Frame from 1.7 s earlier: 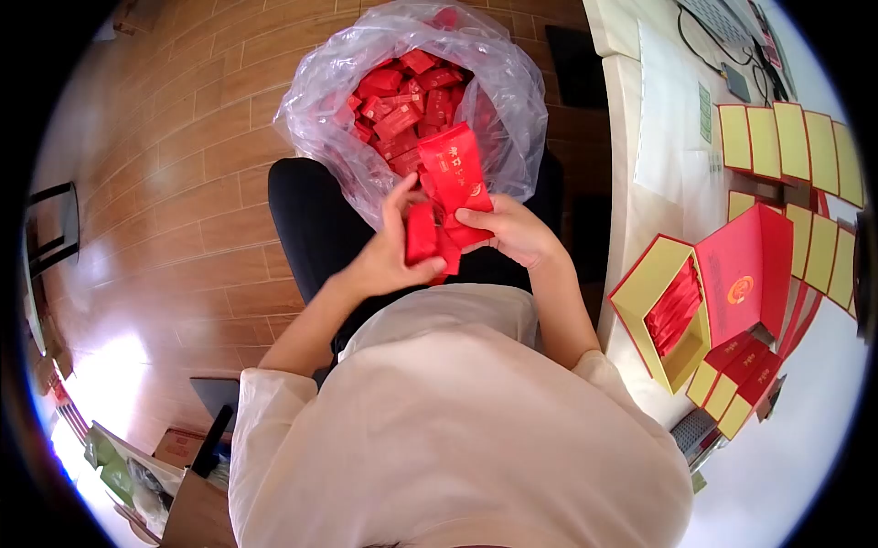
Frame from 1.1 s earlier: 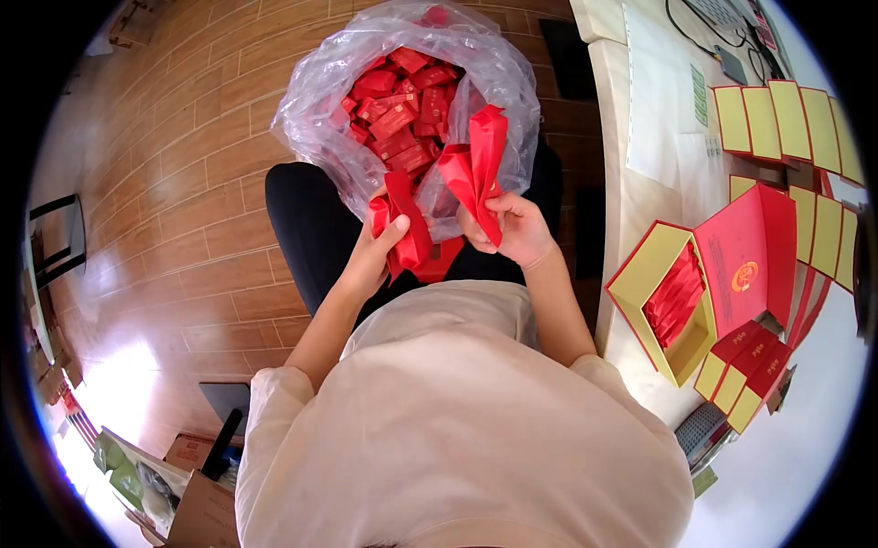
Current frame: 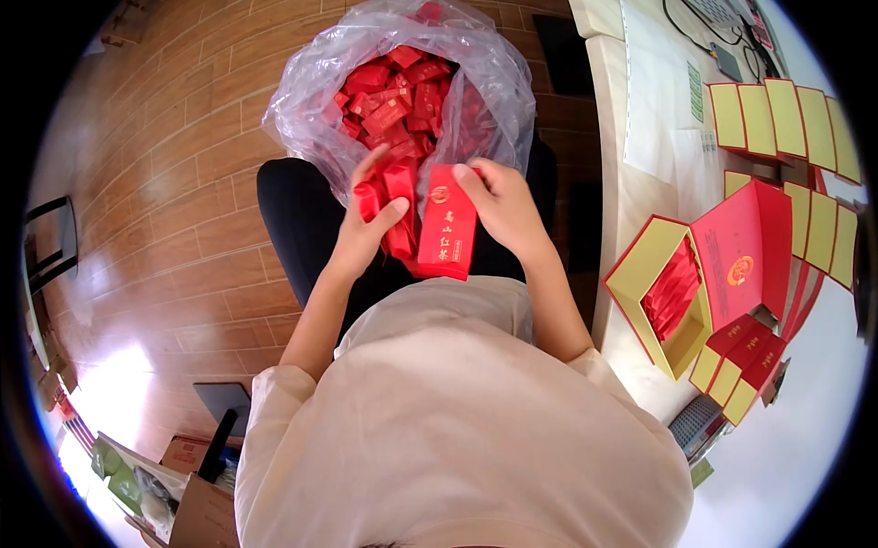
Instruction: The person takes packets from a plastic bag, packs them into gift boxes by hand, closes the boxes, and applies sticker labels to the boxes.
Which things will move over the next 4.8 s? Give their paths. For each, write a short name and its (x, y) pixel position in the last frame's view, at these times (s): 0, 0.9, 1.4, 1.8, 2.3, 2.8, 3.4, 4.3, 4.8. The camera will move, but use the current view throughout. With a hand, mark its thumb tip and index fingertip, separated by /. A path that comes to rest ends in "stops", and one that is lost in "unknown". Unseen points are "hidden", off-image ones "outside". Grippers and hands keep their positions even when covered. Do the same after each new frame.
bunch of red tea packets: (425, 219) (430, 275) (739, 360) (736, 350) (732, 349) (719, 340) (716, 330) hidden hidden
left hand: (403, 195)/(384, 152) (439, 265)/(421, 231) (730, 358)/(742, 309) (743, 345)/(747, 310) (744, 336)/(740, 312) (729, 326)/(728, 307) (732, 289)/(740, 275) (348, 147)/(356, 140) (316, 126)/(325, 120)
right hand: (456, 171)/(467, 189) (438, 246)/(433, 224) (739, 363)/(752, 319) (751, 343)/(747, 321) (746, 342)/(740, 321) (728, 325)/(724, 310) (722, 322)/(719, 324) (428, 145)/(435, 134) (386, 121)/(382, 80)

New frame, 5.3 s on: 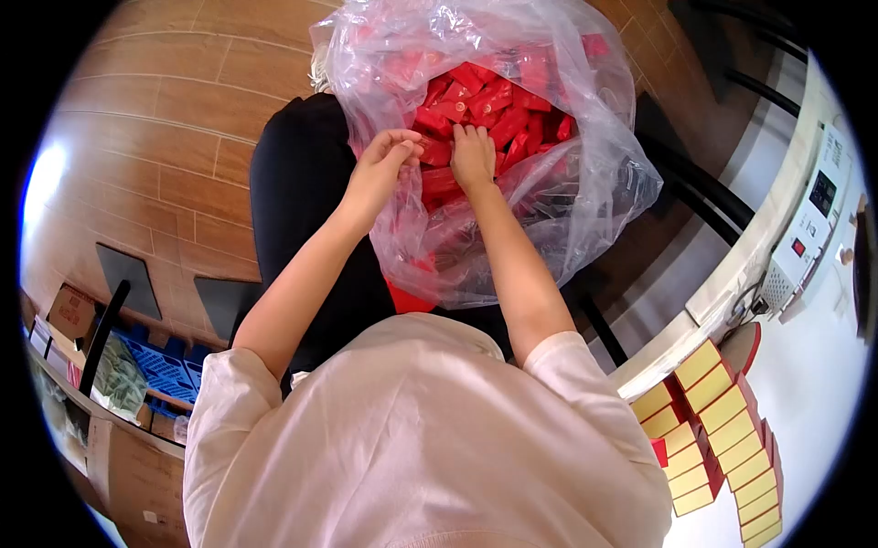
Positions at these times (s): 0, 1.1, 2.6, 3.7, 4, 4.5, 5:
bunch of red tea packets: hidden (476, 231) (423, 179) (481, 203) (487, 274) (515, 388) (569, 489)
left hand: (408, 141)/(423, 142) (481, 218)/(474, 176) (423, 137)/(431, 138) (491, 183)/(463, 146) (513, 290)/(500, 223) (539, 386)/(538, 334) (577, 502)/(615, 471)
right hand: (453, 141)/(455, 133) (523, 216)/(506, 202) (473, 194)/(459, 183) (513, 205)/(508, 208) (534, 285)/(510, 278) (497, 419)/(514, 423) (563, 498)/(577, 492)

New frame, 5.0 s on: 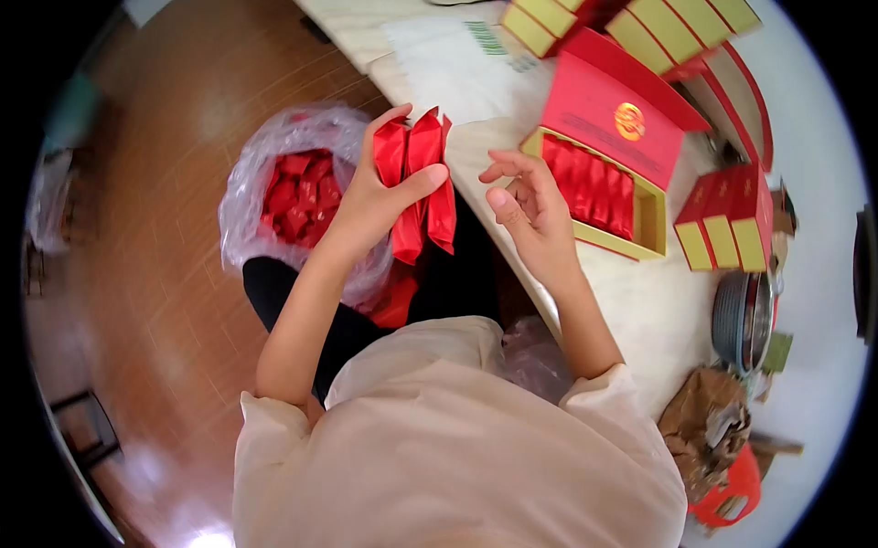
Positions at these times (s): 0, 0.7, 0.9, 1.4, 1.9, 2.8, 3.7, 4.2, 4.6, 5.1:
bunch of red tea packets: (416, 181) (639, 163) (703, 203) (654, 217) (651, 225) (636, 218) hidden hidden hidden hidden
left hand: (443, 166)/(407, 114) (664, 170)/(637, 89) (718, 217)/(716, 157) (668, 199)/(657, 166) (667, 203)/(652, 184) (650, 187)/(656, 171) (233, 320)/(227, 315) (230, 337)/(229, 331) (231, 311)/(231, 306) (244, 273)/(241, 269)
right hand: (488, 195)/(496, 170) (693, 186)/(691, 155) (727, 206)/(731, 176) (682, 197)/(665, 192) (676, 196)/(659, 198) (650, 204)/(661, 201) (331, 200)/(324, 197) (324, 274)/(318, 254) (325, 268)/(319, 264) (297, 208)/(311, 183)

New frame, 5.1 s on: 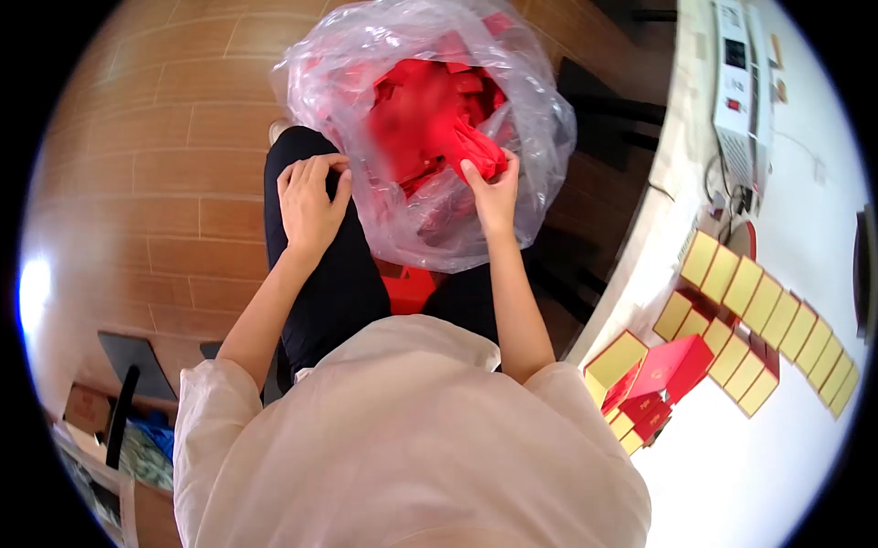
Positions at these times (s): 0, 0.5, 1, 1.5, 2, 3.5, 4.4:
bunch of red tea packets: (473, 151) (465, 203) (517, 236) (507, 229) (457, 269) (618, 387) (576, 379)
left hand: (342, 173)/(342, 164) (482, 250)/(480, 214) (513, 350)/(523, 281) (485, 315)/(480, 258) (507, 367)/(560, 306) (612, 412)/(614, 408) (622, 408)/(625, 406)
right hand: (463, 162)/(494, 150) (449, 285)/(509, 258) (535, 334)/(538, 294) (602, 316)/(584, 298) (527, 326)/(506, 318) (641, 431)/(651, 438) (625, 411)/(626, 412)

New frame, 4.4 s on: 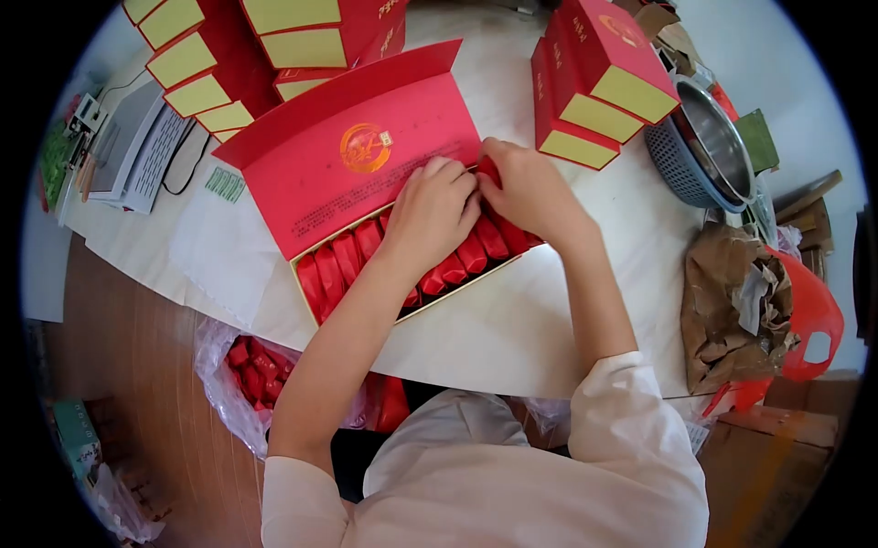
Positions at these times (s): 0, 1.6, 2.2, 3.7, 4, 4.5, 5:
translucent paper sheet with logo: hidden hidden hidden hidden (731, 286) (834, 317) (383, 275)
left hand: (472, 196)/(466, 189) (471, 243)/(467, 196) unknown
right hand: (488, 177)/(495, 167) (722, 260)/(724, 259) (728, 256)/(726, 259) (726, 252)/(726, 256) (747, 278)/(751, 282) unknown

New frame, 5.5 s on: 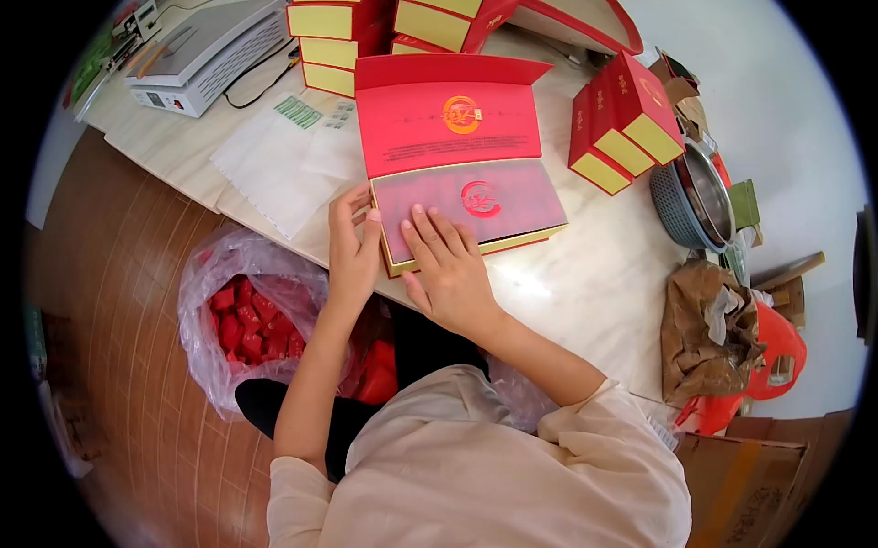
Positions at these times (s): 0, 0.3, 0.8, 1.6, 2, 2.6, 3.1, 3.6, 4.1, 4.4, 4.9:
red and yellow gift box: (462, 178) (461, 179) (471, 215) stops
white sticker backing sheet: (333, 144) (333, 144) (333, 144) (345, 150) (378, 154) (351, 169) (349, 163) (328, 172) (332, 172) (343, 171) (354, 166)
small green and white sticker label: hidden hidden hidden hidden hidden hidden hidden (347, 119) (351, 117) (348, 113) (370, 75)
left hand: (375, 211)/(365, 186) (354, 146)/(346, 132) (475, 250)/(469, 195) (326, 155)/(298, 148) (352, 148)/(346, 128) (350, 148)/(341, 122) (342, 130)/(341, 130) (330, 112)/(337, 117) (333, 114)/(333, 106) (319, 115)/(318, 106) (337, 126)/(338, 119)
right hand: (407, 275)/(411, 225) (490, 219)/(507, 177) (632, 179)/(607, 165) (355, 161)/(375, 135) (384, 115)/(386, 106) (376, 133)/(365, 125) (367, 120)/(353, 107) (350, 119)/(345, 108) (353, 118)/(347, 110) (353, 109)/(351, 103) (385, 70)/(386, 66)

